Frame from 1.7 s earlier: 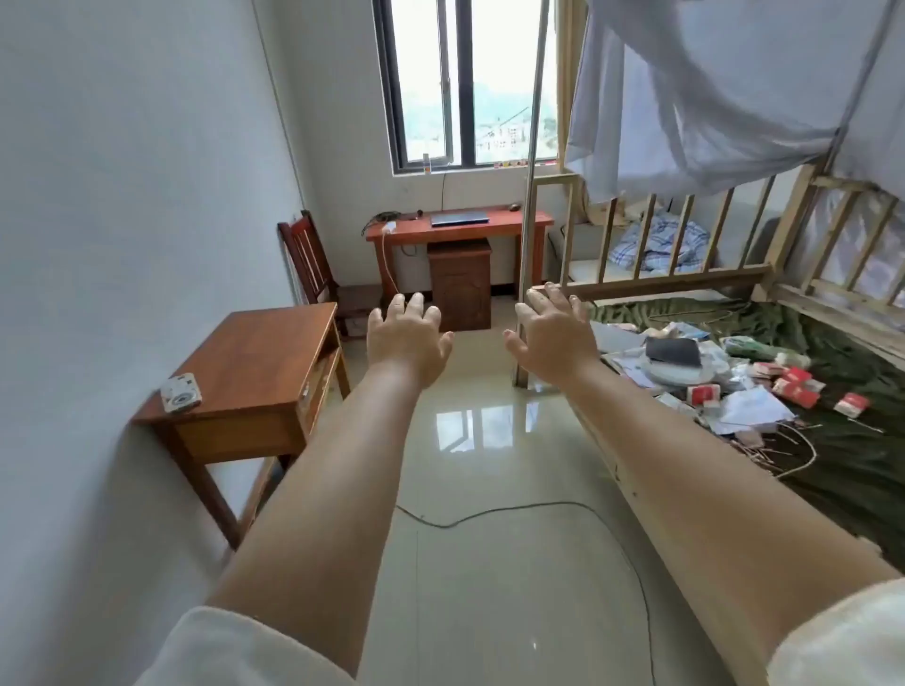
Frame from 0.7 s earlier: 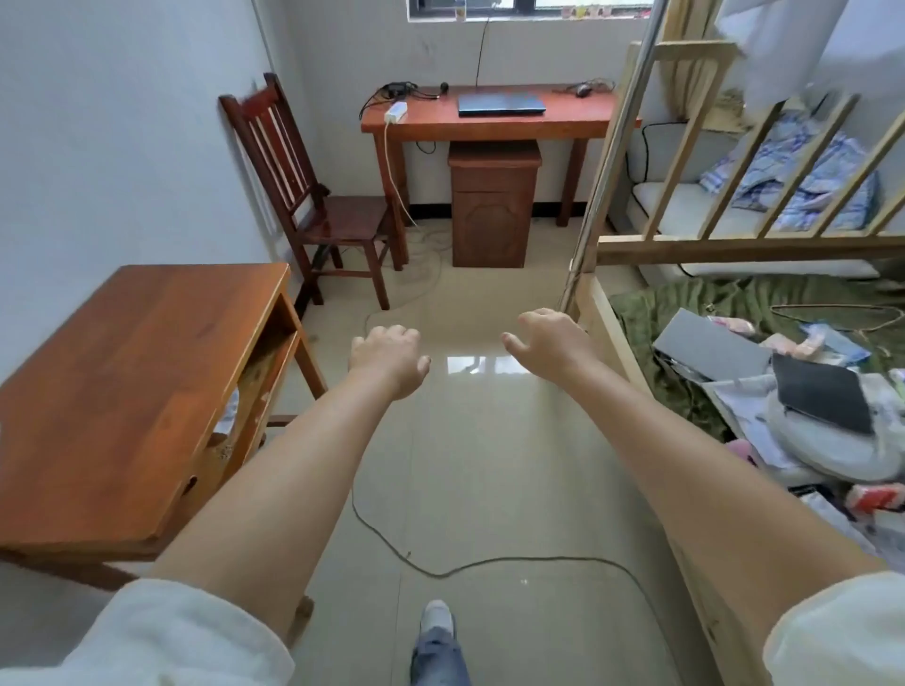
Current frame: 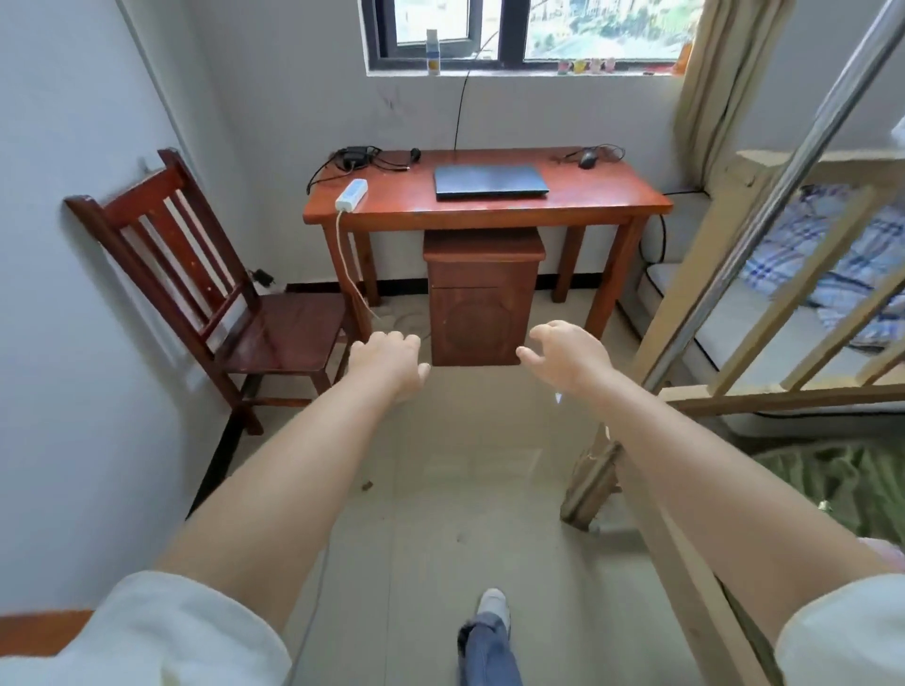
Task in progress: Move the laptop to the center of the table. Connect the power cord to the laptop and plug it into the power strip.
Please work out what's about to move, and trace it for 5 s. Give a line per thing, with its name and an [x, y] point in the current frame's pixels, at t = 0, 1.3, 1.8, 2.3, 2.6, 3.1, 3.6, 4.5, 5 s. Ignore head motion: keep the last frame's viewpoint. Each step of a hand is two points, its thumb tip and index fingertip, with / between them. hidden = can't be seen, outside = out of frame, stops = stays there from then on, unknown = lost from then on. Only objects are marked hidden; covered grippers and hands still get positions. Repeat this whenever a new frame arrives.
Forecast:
black power cord with three-pin plug: [414, 154] [414, 154] [414, 154] [414, 154] [414, 154] [414, 154] [414, 154] [416, 156] [406, 183]
left hand: [424, 362]/[407, 348] [462, 171]/[455, 172] [450, 178]/[428, 185] [460, 179]/[439, 189] [457, 180]/[436, 189] [453, 172]/[439, 168] [396, 172]/[391, 172] [390, 167]/[393, 167] [396, 168]/[397, 167]
right hand: [520, 343]/[532, 336] [527, 169]/[532, 173] [520, 177]/[539, 180] [531, 174]/[547, 181] [528, 176]/[545, 182] [503, 176]/[510, 172] [439, 168]/[442, 166] stops

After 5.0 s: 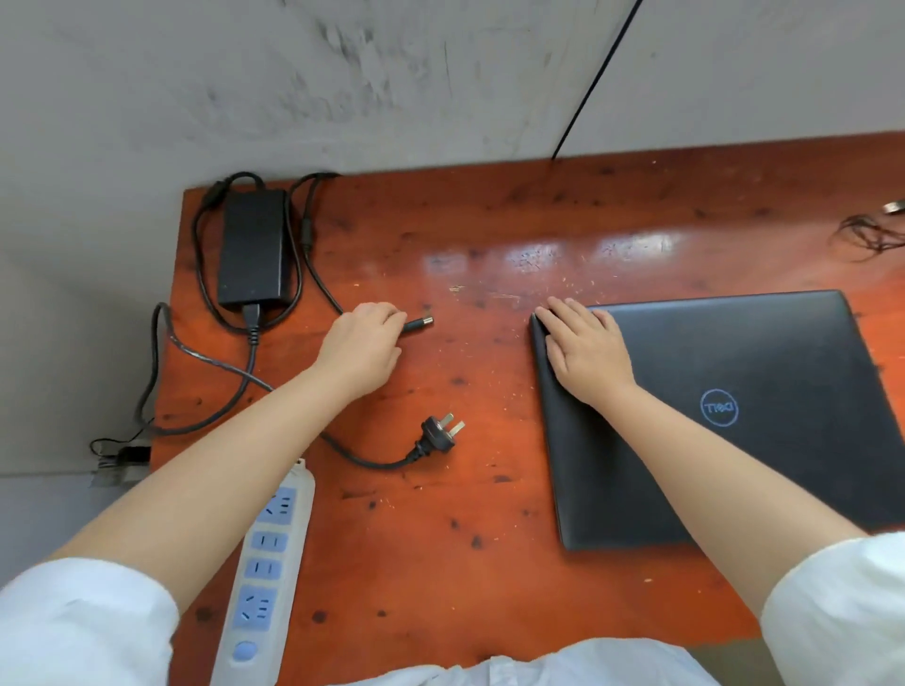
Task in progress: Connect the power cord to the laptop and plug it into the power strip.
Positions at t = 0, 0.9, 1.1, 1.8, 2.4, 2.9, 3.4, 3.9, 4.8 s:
black charger cable with barrel connector: [412, 325] [487, 332] [477, 330] [486, 360] [508, 344] [514, 338] stops
black power cord with three-pin plug: [436, 436] [436, 436] [436, 436] [436, 436] [436, 436] [436, 436] [436, 436] [436, 436] [237, 520]
left hand: [395, 343]/[397, 312] [466, 318]/[465, 318] [470, 318]/[463, 318] [472, 358]/[463, 356] [484, 339]/[485, 336] [472, 374]/[475, 362] [472, 364]/[480, 355] [422, 426]/[403, 397] [214, 518]/[221, 491]
right hand: [550, 334]/[542, 315] [552, 336]/[543, 317] [553, 341]/[542, 316] [552, 336]/[542, 309] [551, 335]/[542, 318] [550, 335]/[543, 318] [557, 334]/[554, 315] [559, 335]/[554, 307] [391, 498]/[391, 469]

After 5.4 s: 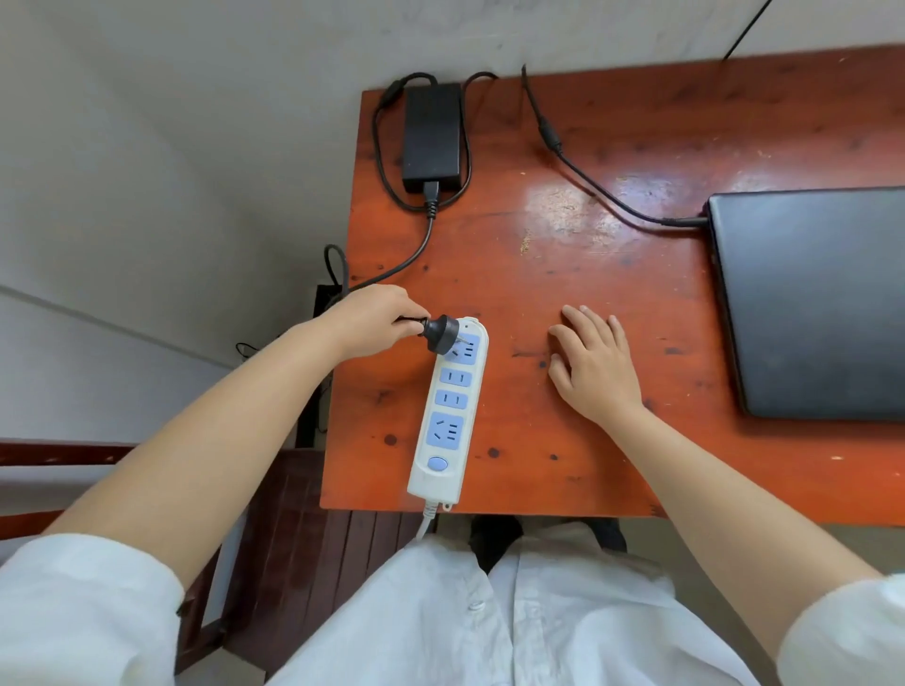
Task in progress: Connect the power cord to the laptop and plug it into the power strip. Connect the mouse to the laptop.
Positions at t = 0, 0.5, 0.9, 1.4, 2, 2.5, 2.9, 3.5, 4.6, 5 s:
black power cord with three-pin plug: [440, 334] [440, 335] [442, 333] [455, 339] [463, 344] [469, 346] [467, 348] [460, 318] hidden hidden
left hand: [420, 322]/[423, 326] [423, 322]/[417, 332] [424, 321]/[422, 322] [436, 320]/[429, 322] [458, 336]/[441, 337] [459, 335]/[443, 348] [460, 339]/[444, 344] [452, 302]/[437, 317] outside outside
right hand: [560, 359]/[556, 338] [561, 359]/[557, 339] [559, 359]/[557, 338] [558, 359]/[556, 337] [559, 359]/[556, 336] [557, 357]/[557, 346] [562, 363]/[559, 338] [562, 367]/[561, 342] outside outside

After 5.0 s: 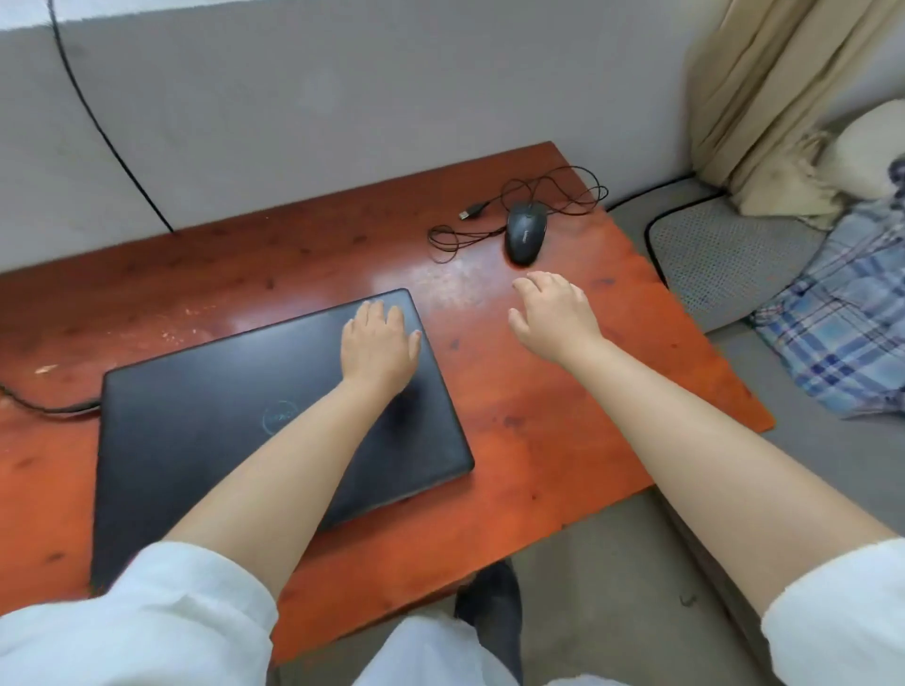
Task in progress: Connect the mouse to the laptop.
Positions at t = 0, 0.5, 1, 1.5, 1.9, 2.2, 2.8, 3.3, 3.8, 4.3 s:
black wired mouse: [525, 232] [525, 232] [521, 245] [522, 233] [522, 232] [522, 231] [521, 229] [521, 228] [522, 229] [549, 290]
left hand: [411, 331]/[388, 320] [402, 324]/[372, 300] [394, 326]/[367, 300] [389, 326]/[367, 303] [394, 323]/[367, 305] [395, 324]/[367, 305] [394, 325]/[367, 308] [400, 315]/[368, 309] [390, 328]/[367, 303] [393, 325]/[369, 301]
right hand: [513, 309]/[520, 285] [495, 227]/[493, 215] [470, 189]/[472, 193] [463, 313]/[464, 312] [453, 319]/[453, 317] [455, 327]/[457, 323] [452, 324]/[455, 327] [445, 326]/[448, 324] [520, 246]/[538, 223] [541, 312]/[541, 279]

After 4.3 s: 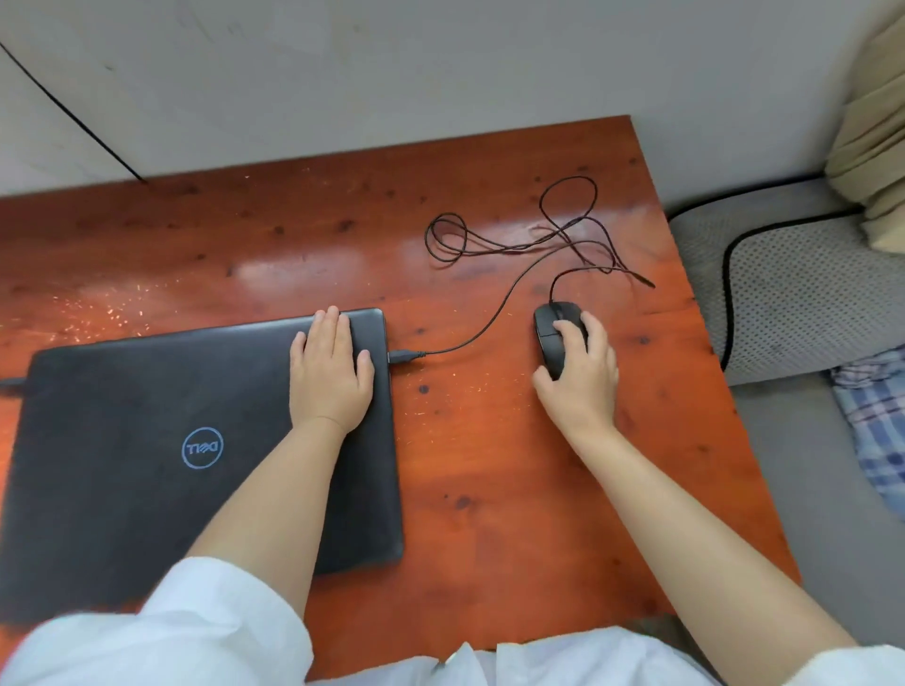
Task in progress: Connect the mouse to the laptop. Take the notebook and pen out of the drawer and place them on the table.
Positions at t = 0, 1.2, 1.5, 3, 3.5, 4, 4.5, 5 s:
black wired mouse: [561, 339] [479, 471] stops
wooden cabinet drawer: hidden hidden outside [271, 632] [269, 665] [266, 682] outside outside
gray notebook with clasp: hidden hidden hidden hidden hidden hidden [253, 682] [274, 635]
silver pen: hidden hidden hidden hidden hidden hidden outside [319, 647]
left hand: [357, 351]/[336, 314] outside outside [157, 656]/[135, 636] [158, 685]/[128, 666] outside/[169, 664] outside [249, 650]/[236, 620]
right hand: [543, 368]/[555, 324] outside outside [367, 635]/[390, 609] [366, 653]/[405, 638] [302, 664]/[318, 642] outside [328, 658]/[340, 644]

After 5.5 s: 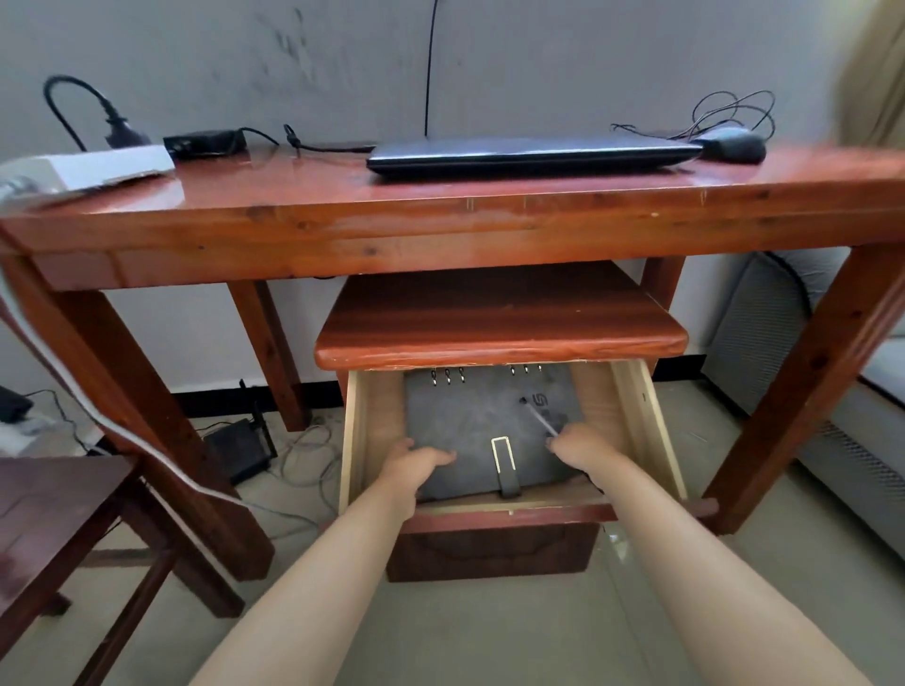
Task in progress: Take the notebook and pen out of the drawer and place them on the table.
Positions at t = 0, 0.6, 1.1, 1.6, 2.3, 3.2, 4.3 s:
wooden cabinet drawer: [506, 460] [506, 460] [506, 460] [508, 456] [501, 396] hidden hidden
gray notebook with clasp: [492, 429] [486, 464] [452, 341] [464, 326] [476, 279] outside [227, 135]
silver pen: [554, 433] [627, 466] [573, 344] [524, 602] [495, 451] outside [341, 170]
left hand: [455, 456]/[416, 442] [440, 510]/[392, 442] [408, 388]/[370, 339] [421, 362]/[402, 326] [425, 279]/[398, 261] outside [244, 170]/[236, 163]
right hand: [548, 440]/[557, 445] [576, 471]/[633, 499] [544, 340]/[557, 365] [524, 593]/[532, 537] [501, 444]/[500, 399] outside [336, 155]/[351, 183]

